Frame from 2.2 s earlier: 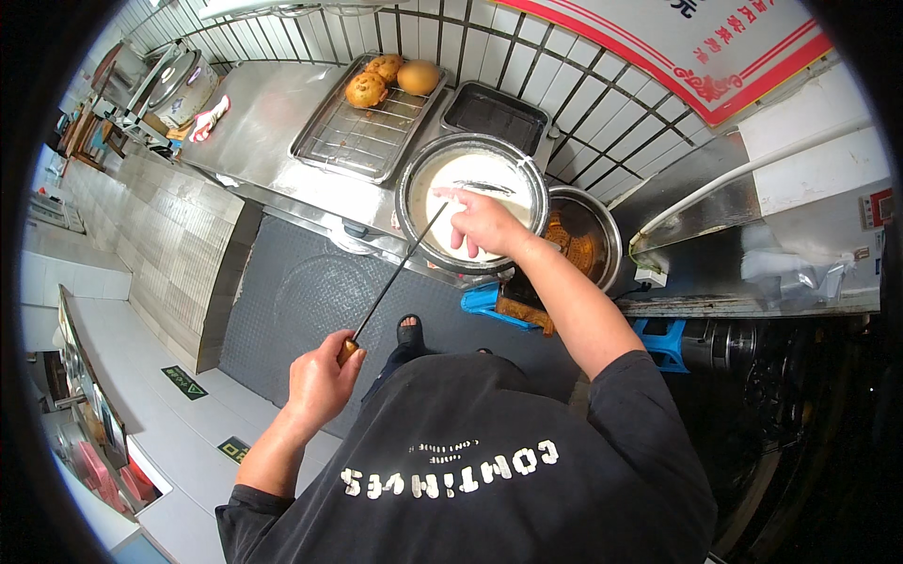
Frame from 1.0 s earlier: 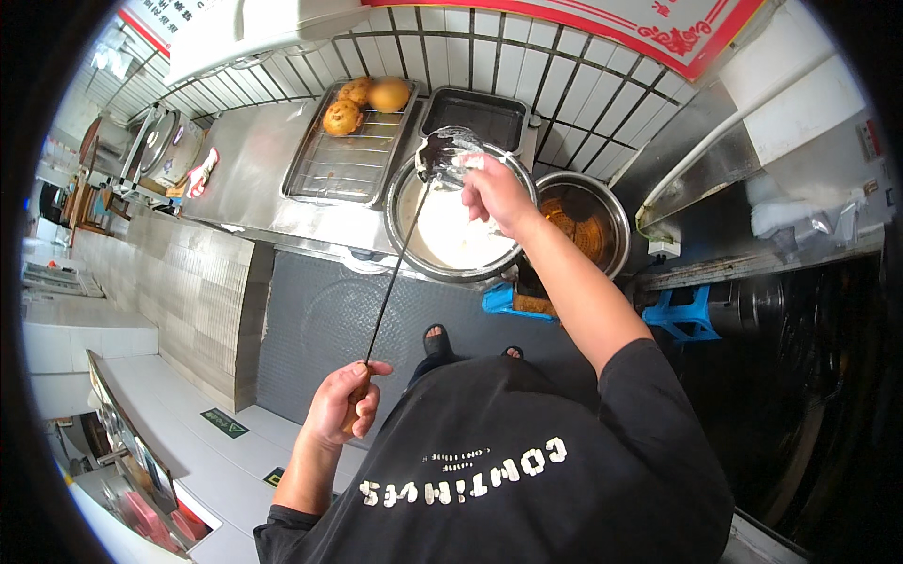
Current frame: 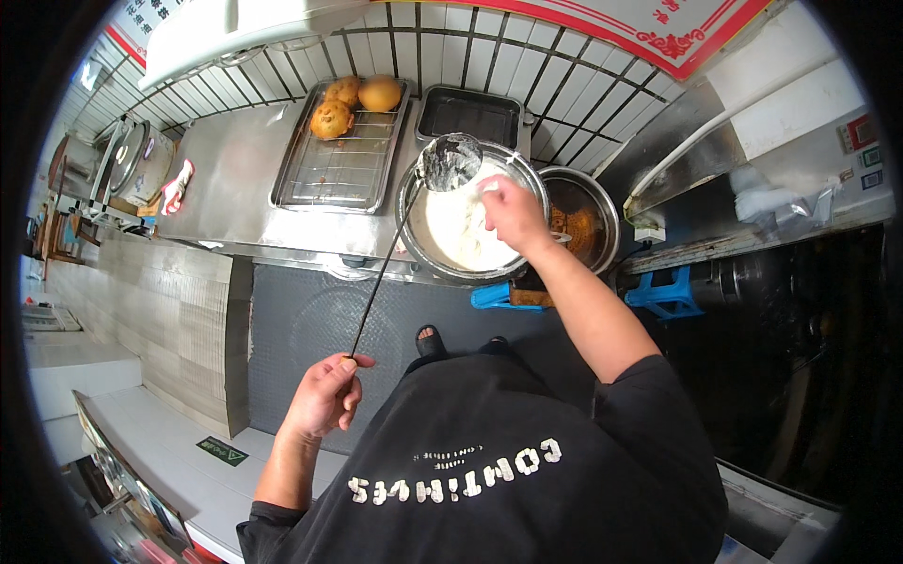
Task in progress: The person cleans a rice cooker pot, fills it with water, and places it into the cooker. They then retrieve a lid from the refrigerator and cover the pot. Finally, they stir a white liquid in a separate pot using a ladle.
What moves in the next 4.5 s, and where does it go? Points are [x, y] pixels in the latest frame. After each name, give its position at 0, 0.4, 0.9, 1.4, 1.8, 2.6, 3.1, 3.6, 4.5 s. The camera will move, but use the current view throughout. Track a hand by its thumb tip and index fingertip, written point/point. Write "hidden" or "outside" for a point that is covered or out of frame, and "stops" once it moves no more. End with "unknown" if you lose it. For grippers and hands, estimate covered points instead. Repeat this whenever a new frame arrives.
long-handled metal ladle with wooden grip: [391, 251] [388, 267] [341, 291] [177, 396] [124, 426] [69, 399] hidden hidden hidden
left hand: [351, 357]/[372, 365] [371, 380]/[387, 380] [354, 425]/[378, 417] [222, 466]/[235, 456] [156, 465]/[163, 457] [79, 416]/[84, 412] [47, 371]/[51, 368] unknown
right hand: [485, 206]/[480, 203] [480, 226]/[486, 210] [534, 267]/[529, 281] [332, 287]/[330, 295] [213, 268]/[221, 271] [104, 270]/[107, 273] [139, 250]/[140, 257] [65, 255]/[68, 255] [58, 266]/[61, 264]

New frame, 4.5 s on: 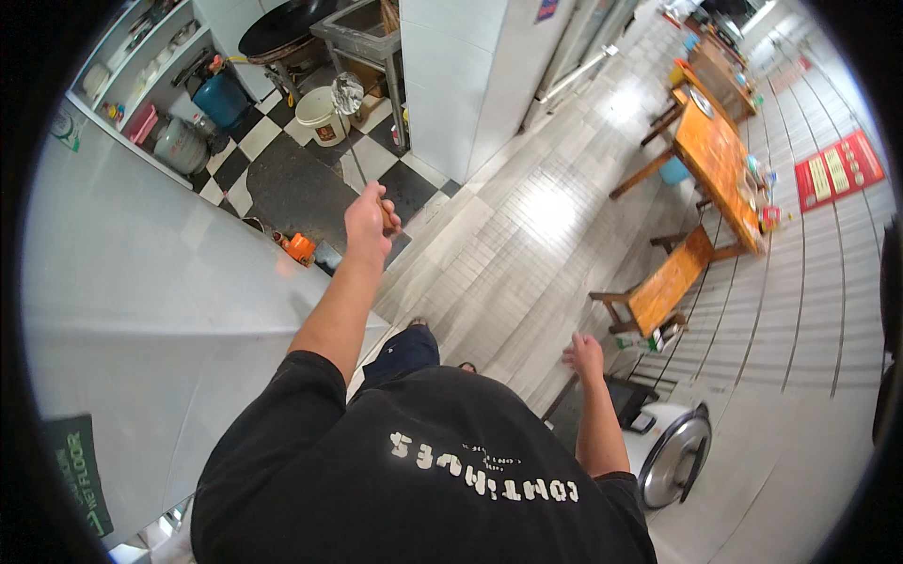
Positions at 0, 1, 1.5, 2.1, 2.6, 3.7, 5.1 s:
long-handled metal ladle with wooden grip: [358, 161] [319, 9] [327, 10] [346, 1] outside outside outside
left hand: [378, 183]/[384, 193] [302, 37]/[296, 44] [300, 30]/[295, 31] [325, 9]/[325, 10] [324, 3]/[325, 4] outside outside
right hand: [573, 338]/[570, 345] [394, 49]/[399, 51] outside outside [407, 8]/[404, 11] [395, 4]/[394, 13] outside/[390, 4]

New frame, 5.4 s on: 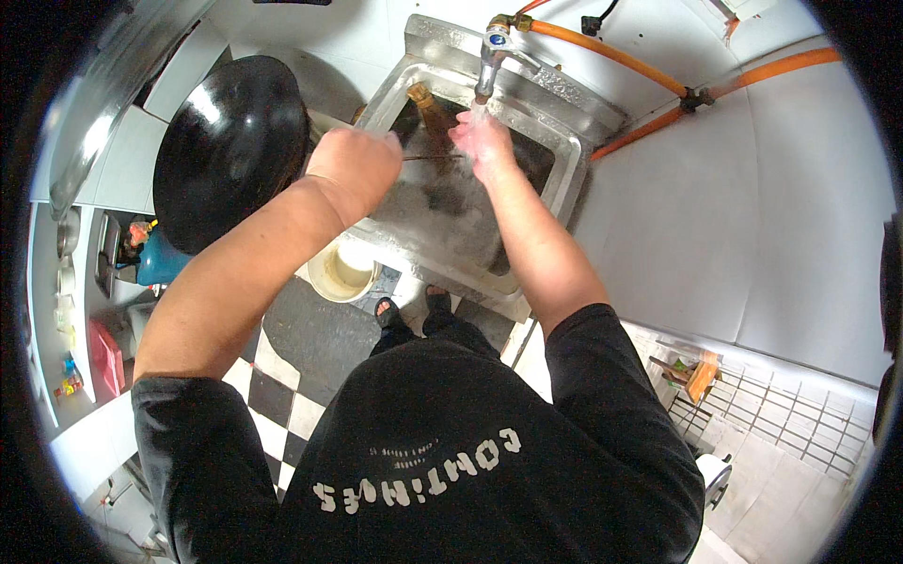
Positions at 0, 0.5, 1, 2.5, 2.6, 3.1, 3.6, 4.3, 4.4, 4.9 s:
long-handled metal ladle with wooden grip: [427, 158] [404, 175] [386, 196] [405, 228] [414, 235] [408, 229] [396, 230] [349, 207] [338, 201] [308, 167]
left hand: [373, 165]/[377, 154] [334, 224]/[329, 204] [304, 270]/[299, 243] [363, 283]/[379, 299] [371, 286]/[388, 305] [370, 284]/[384, 303] [357, 284]/[375, 304] [331, 303]/[327, 299] [319, 307]/[308, 293] [268, 297]/[265, 282]
right hand: [472, 111]/[460, 120] [462, 151]/[446, 165] [473, 137]/[470, 141] [478, 157]/[470, 156] [471, 152]/[461, 153] [470, 185]/[469, 195] [463, 174]/[460, 175] [469, 137]/[466, 145] [503, 128]/[506, 135] [450, 109]/[458, 110]

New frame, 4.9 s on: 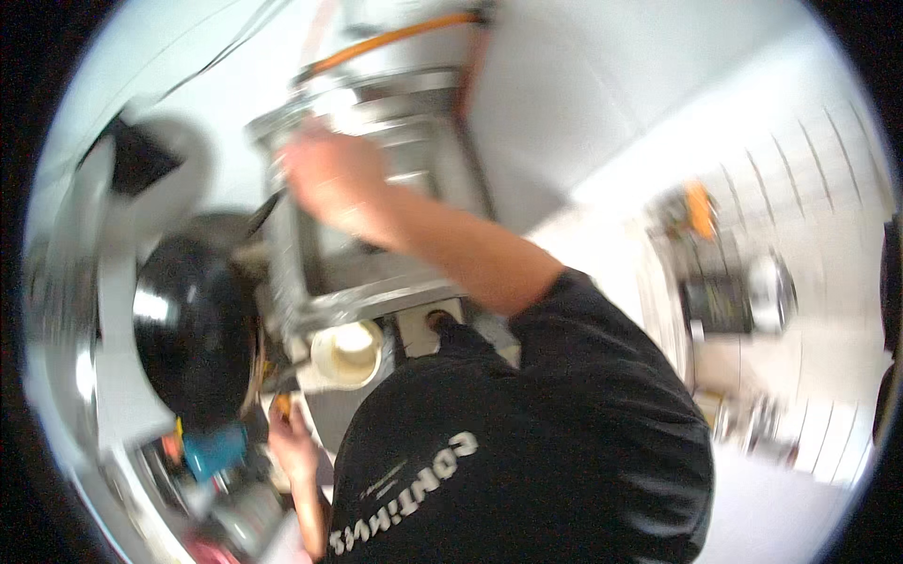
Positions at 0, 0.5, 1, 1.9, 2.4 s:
long-handled metal ladle with wooden grip: [254, 289] [247, 304] [363, 317] [673, 273] [714, 270]
left hand: [294, 405]/[285, 398] [254, 423]/[236, 406] [329, 436]/[318, 414] [640, 310]/[636, 295] [698, 274]/[695, 264]
right hand: [309, 169]/[315, 165] [370, 277]/[383, 265] [696, 398]/[698, 355] [663, 401]/[654, 397] [665, 390]/[658, 393]

